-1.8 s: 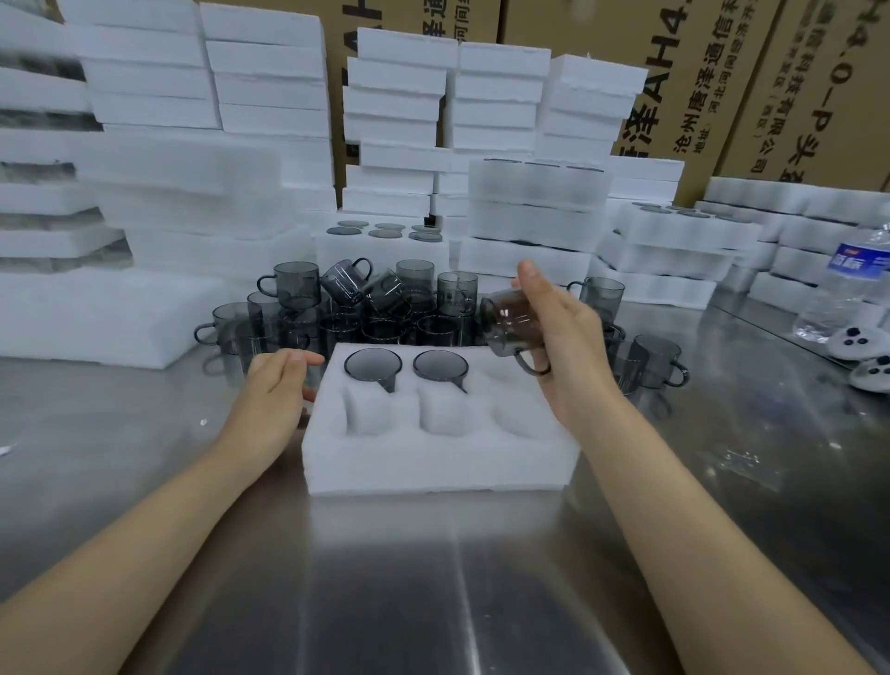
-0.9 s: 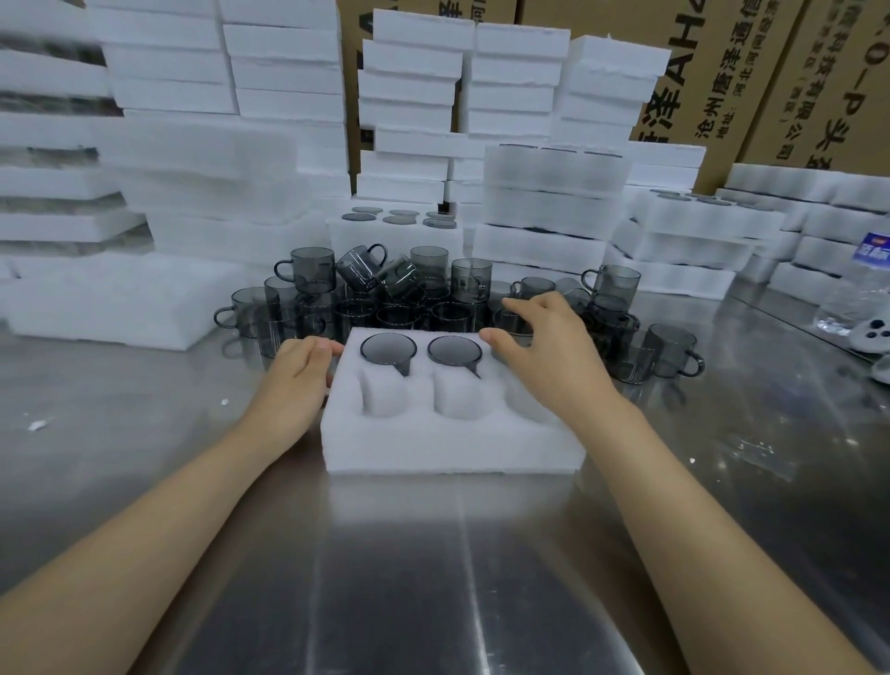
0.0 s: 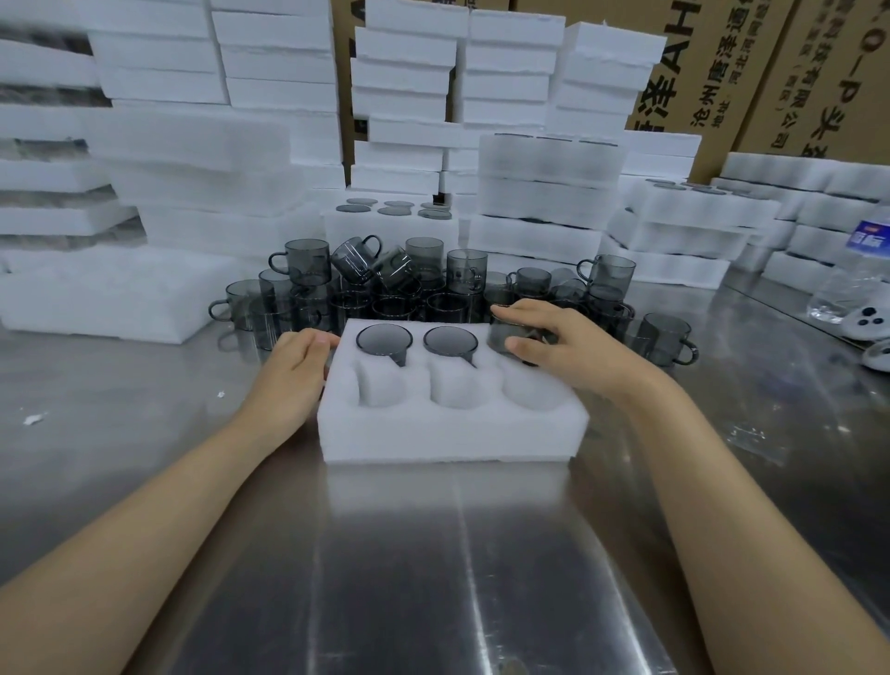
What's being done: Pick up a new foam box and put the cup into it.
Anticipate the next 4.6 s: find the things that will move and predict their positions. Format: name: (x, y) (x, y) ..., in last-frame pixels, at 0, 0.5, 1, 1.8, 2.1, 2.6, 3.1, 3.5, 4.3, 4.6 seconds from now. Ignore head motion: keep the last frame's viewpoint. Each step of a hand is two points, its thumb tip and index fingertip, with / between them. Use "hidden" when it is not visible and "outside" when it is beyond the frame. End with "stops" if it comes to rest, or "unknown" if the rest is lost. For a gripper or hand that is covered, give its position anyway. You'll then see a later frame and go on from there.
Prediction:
white foam tray with six slots: (451, 394) (451, 394) (451, 394) (451, 394) (451, 394) (451, 394) (451, 394) (451, 394) (439, 344) (441, 342)
smoky glass cup: (513, 334) (515, 334) (514, 334) (511, 330) (511, 330) (512, 332) (513, 338) (506, 343) (520, 298) (517, 301)
smoky glass cup: (384, 341) (384, 341) (384, 341) (384, 341) (384, 341) (384, 341) (384, 341) (384, 341) (363, 301) (368, 300)
smoky glass cup: (451, 341) (451, 341) (451, 341) (451, 341) (451, 341) (451, 341) (451, 341) (451, 341) (443, 299) (445, 299)
left hand: (318, 333)/(345, 346) (324, 335)/(349, 351) (326, 330)/(345, 353) (359, 341)/(356, 341) (359, 346)/(359, 339) (356, 345)/(359, 339) (358, 341)/(357, 338) (356, 339)/(357, 339) (369, 308)/(320, 275) (380, 313)/(329, 269)
right hand: (505, 341)/(488, 306) (520, 360)/(490, 305) (522, 330)/(506, 297) (529, 323)/(523, 340) (519, 350)/(513, 334) (521, 317)/(511, 294) (522, 327)/(504, 298) (507, 339)/(492, 320) (512, 310)/(538, 244) (508, 317)/(528, 259)

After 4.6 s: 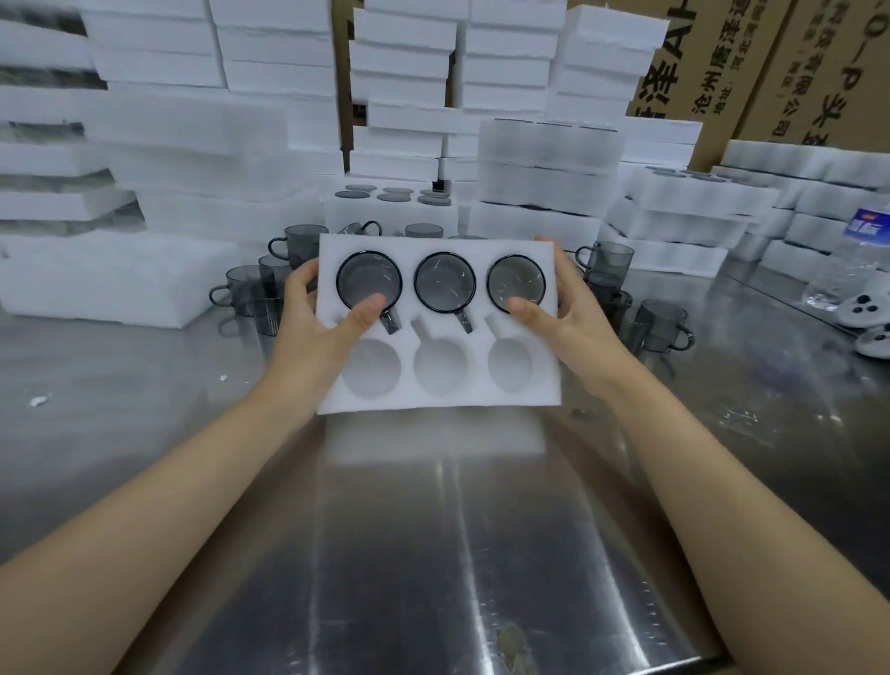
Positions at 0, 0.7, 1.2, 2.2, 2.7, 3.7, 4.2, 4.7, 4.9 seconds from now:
white foam tray with six slots: (441, 324) (477, 375) (475, 373) (458, 390) stops
smoky glass cup: (516, 284) (532, 327) stops
smoky glass cup: (369, 284) (404, 326) stops
smoky glass cup: (445, 283) (468, 326) (468, 327) (457, 328) stops
smoky glass cup: (629, 335) (603, 320) (562, 220) (457, 272) (416, 341) (402, 350) (404, 352) (400, 359) (404, 367)
left hand: (381, 296)/(329, 253) (388, 348)/(388, 300) (382, 352)/(370, 287) (379, 383)/(394, 305) (375, 382)/(387, 294) (373, 385)/(396, 300) (384, 323)/(390, 301) (393, 340)/(380, 301) (399, 356)/(383, 305)
right hand: (507, 301)/(527, 244) (606, 336)/(607, 303) (565, 252)/(561, 237) (466, 284)/(470, 291) (423, 353)/(430, 343) (413, 359)/(421, 345) (415, 371)/(416, 364) (406, 363)/(390, 316) (408, 381)/(386, 335)

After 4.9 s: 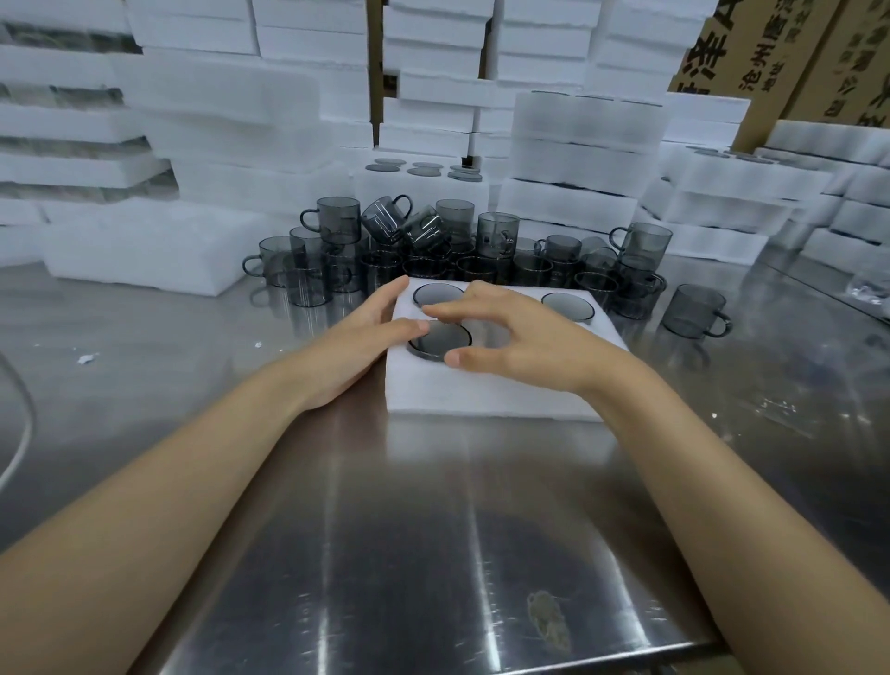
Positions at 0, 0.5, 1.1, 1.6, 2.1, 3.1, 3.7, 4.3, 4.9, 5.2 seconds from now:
smoky glass cup: (594, 288) (594, 288) (597, 288) (632, 247) (541, 282) (527, 314) (524, 328) (508, 347) (516, 345) (516, 345)
left hand: (432, 329)/(415, 279) (432, 327)/(422, 277) (439, 341)/(434, 285) (448, 363)/(467, 311) (449, 357)/(481, 330) (438, 339)/(472, 313) stops
right hand: (442, 355)/(421, 308) (458, 326)/(445, 281) (613, 304)/(598, 274) (640, 267)/(630, 252) (546, 251)/(550, 273) (520, 254)/(522, 305) (492, 331)/(505, 298) (471, 352)/(457, 305) (564, 261)/(562, 236) (667, 316)/(677, 294)

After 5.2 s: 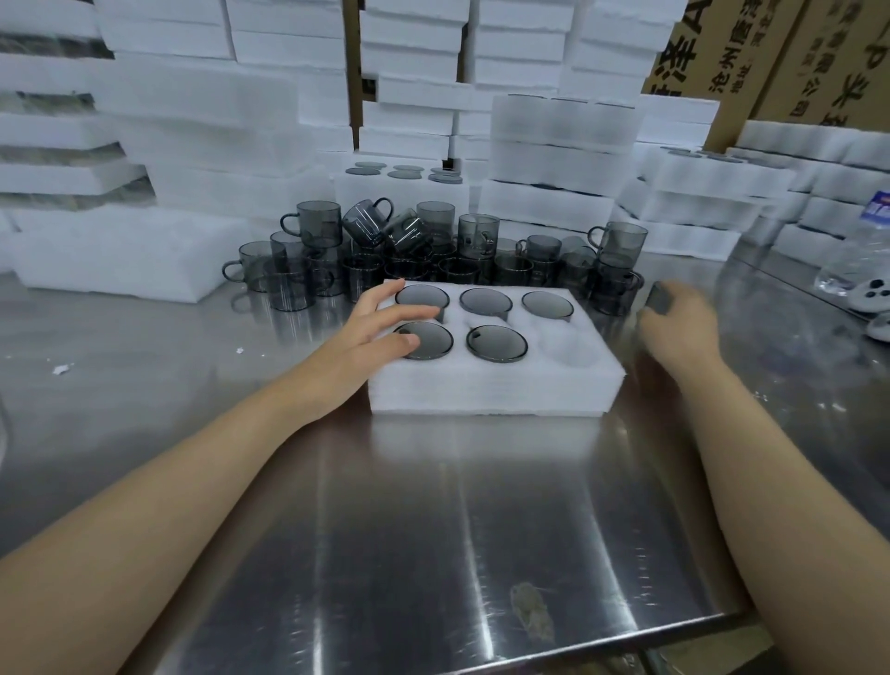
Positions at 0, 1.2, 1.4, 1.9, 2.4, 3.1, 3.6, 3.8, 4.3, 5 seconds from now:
white foam tray with six slots: (494, 351) (494, 351) (494, 351) (494, 351) (494, 351) (491, 349) (477, 295) (467, 301) (468, 302) (445, 266)
smoky glass cup: (548, 305) (548, 305) (548, 305) (548, 305) (548, 305) (546, 305) (555, 259) (547, 253) (549, 258) (502, 204)
smoky glass cup: (421, 296) (421, 296) (421, 296) (421, 296) (421, 296) (422, 298) (403, 257) (396, 262) (403, 262) (365, 236)
smoky glass cup: (485, 302) (485, 302) (485, 302) (485, 302) (485, 302) (484, 301) (482, 257) (475, 257) (480, 259) (435, 219)
smoky glass cup: (424, 340) (424, 340) (424, 340) (424, 340) (424, 340) (424, 342) (402, 345) (402, 352) (406, 354) (382, 308)
smoky glass cup: (496, 344) (496, 344) (496, 344) (496, 344) (496, 344) (497, 343) (478, 345) (476, 345) (478, 346) (461, 290)
smoky glass cup: (663, 301) (579, 288) (590, 290) (572, 331) (571, 336) (566, 345) (552, 343) (547, 338) (545, 340) (531, 268)
left hand: (419, 340)/(448, 316) (416, 341)/(447, 315) (417, 339)/(446, 315) (417, 340)/(449, 317) (417, 341)/(450, 316) (413, 340)/(408, 274) (401, 338)/(369, 219) (404, 306)/(404, 283) (422, 324)/(408, 282) (347, 251)/(395, 259)
right hand: (644, 312)/(653, 291) (597, 262)/(573, 258) (583, 285)/(578, 264) (558, 348)/(540, 305) (547, 332)/(523, 308) (544, 356)/(537, 297) (504, 348)/(560, 213) (501, 342)/(553, 215) (492, 326)/(573, 207) (551, 267)/(520, 268)

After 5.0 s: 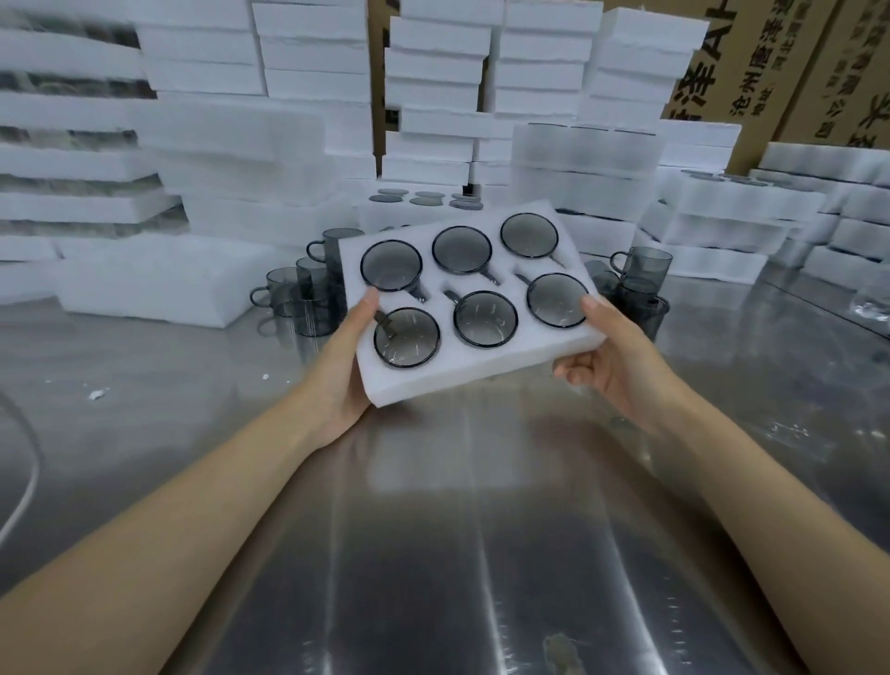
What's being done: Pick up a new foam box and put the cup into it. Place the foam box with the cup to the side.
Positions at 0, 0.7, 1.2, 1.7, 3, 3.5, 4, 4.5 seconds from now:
white foam tray with six slots: (473, 299) (417, 151) (414, 179) (433, 182) stops
white foam tray with six slots: (164, 277) (164, 277) (164, 277) (164, 277) (213, 203) (448, 340) (449, 361) (478, 407)
smoky glass cup: (528, 235) (472, 120) (474, 142) (475, 161) hidden hidden hidden hidden
smoky glass cup: (391, 266) (370, 111) (384, 154) (398, 154) hidden hidden hidden hidden
smoky glass cup: (462, 250) (422, 115) (424, 157) (437, 158) hidden hidden hidden hidden
smoky glass cup: (406, 337) (362, 129) (376, 159) (392, 160) hidden hidden hidden hidden
smoky glass cup: (485, 319) (422, 133) (421, 162) (435, 163) hidden hidden hidden hidden
smoky glass cup: (558, 299) (483, 137) (466, 165) (477, 165) hidden hidden hidden hidden
left hand: (374, 282)/(421, 288) (370, 286)/(423, 322) (401, 309)/(433, 335) (393, 305)/(424, 335) (261, 253)/(234, 250) (559, 444)/(553, 366) (317, 278)/(358, 291) (401, 332)/(414, 302)
right hand: (578, 297)/(545, 297) (489, 143)/(487, 158) (471, 164)/(473, 179) (481, 188)/(491, 189) (506, 343)/(476, 320) (648, 318)/(638, 291) (652, 293)/(675, 256) (655, 272)/(660, 262)

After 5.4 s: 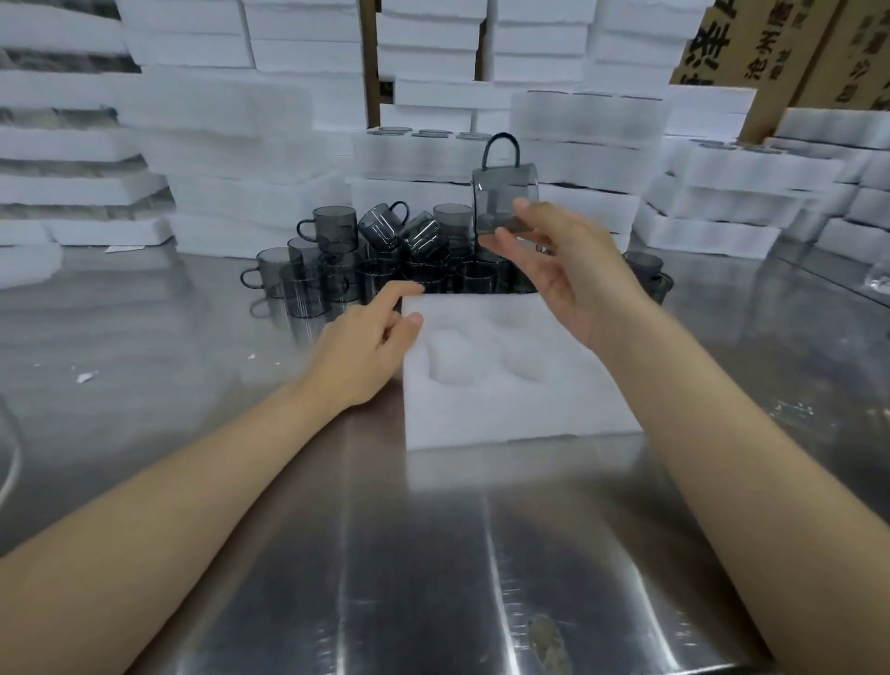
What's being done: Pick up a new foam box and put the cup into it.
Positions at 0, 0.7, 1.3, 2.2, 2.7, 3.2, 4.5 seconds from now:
white foam tray with six slots: (517, 370) (514, 372) (514, 372) (514, 372) (514, 372) (484, 350) (472, 354)
smoky glass cup: (505, 198) (460, 261) (447, 293) (444, 304) (441, 313) (410, 304) (408, 303)
left hand: (413, 310)/(422, 294) (411, 310)/(421, 258) (415, 315)/(412, 285) (417, 315)/(427, 306) (410, 310)/(438, 292) (376, 306)/(395, 311) (375, 300)/(403, 284)
right hand: (514, 200)/(506, 213) (468, 284)/(483, 275) (446, 295)/(451, 280) (442, 305)/(462, 317) (447, 318)/(456, 343) (551, 231)/(526, 211) (496, 251)/(494, 253)

